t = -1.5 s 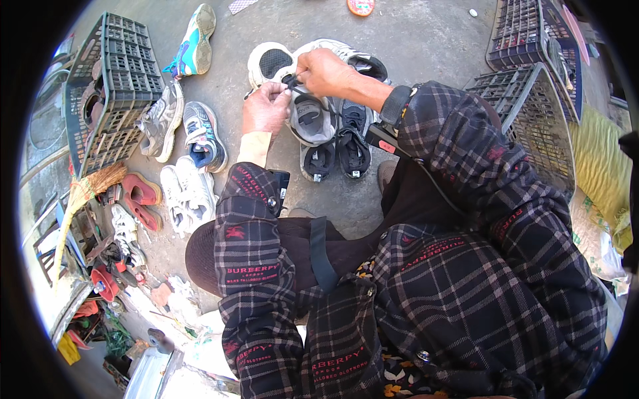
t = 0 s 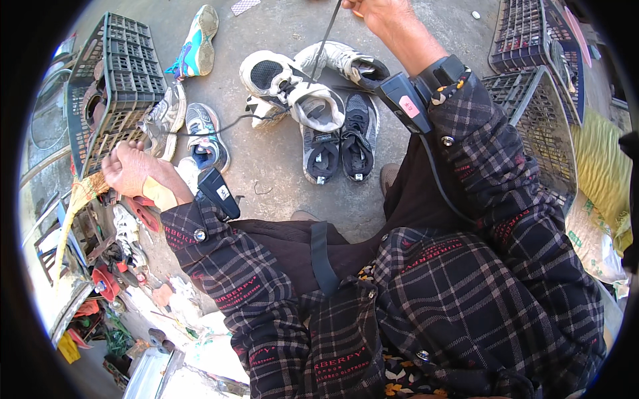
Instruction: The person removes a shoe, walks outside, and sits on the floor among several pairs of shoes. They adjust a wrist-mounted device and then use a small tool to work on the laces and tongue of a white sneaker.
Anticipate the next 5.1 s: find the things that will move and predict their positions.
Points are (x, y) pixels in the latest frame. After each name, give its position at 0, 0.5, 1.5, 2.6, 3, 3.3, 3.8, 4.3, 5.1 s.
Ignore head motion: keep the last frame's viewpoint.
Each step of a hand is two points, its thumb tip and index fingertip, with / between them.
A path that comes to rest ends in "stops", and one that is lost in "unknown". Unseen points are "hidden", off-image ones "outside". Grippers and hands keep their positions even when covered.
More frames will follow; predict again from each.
white and black sneaker with dark laces: (293, 90) (290, 90) (297, 93) (292, 91) (289, 89) (290, 88) (290, 85) (290, 77) (268, 64)
left hand: (120, 142)/(113, 146) (294, 107)/(285, 94) (270, 104)/(267, 96) (285, 113)/(278, 115) (288, 118)/(279, 117) (291, 120)/(278, 115) (295, 117)/(283, 124) (299, 112)/(293, 121) (243, 82)/(246, 80)
right hand: outside outside (313, 87)/(305, 83) (311, 95)/(303, 84) (310, 109)/(299, 94) (306, 109)/(297, 92) (307, 120)/(303, 96) (310, 116)/(303, 93) (285, 93)/(299, 84)

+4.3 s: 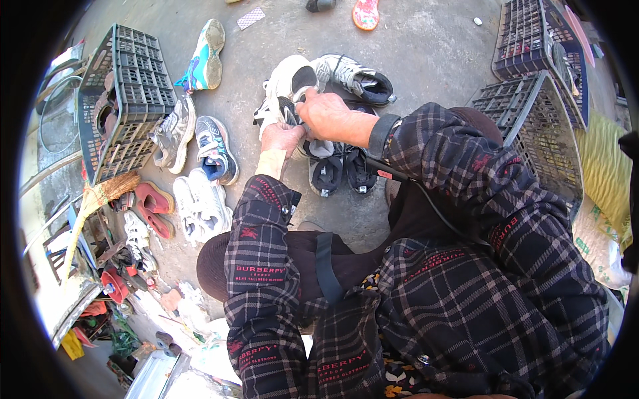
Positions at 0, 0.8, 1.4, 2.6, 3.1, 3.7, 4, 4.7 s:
white and black sneaker with dark laces: (295, 98) (274, 88) (259, 71) (240, 45) (232, 51) (231, 47) (233, 44) (234, 43)
left hand: (304, 131)/(299, 139) (251, 105)/(254, 103) (237, 99)/(244, 92) (241, 73)/(238, 88) (246, 79)/(234, 88) (188, 80)/(224, 88) (213, 77)/(223, 90) (233, 76)/(235, 86)
right hand: (314, 135)/(307, 113) (290, 116)/(304, 105) (281, 82)/(284, 59) (272, 59)/(265, 41) (265, 65)/(255, 56) (263, 52)/(257, 44) (262, 54)/(260, 39) (260, 57)/(266, 37)

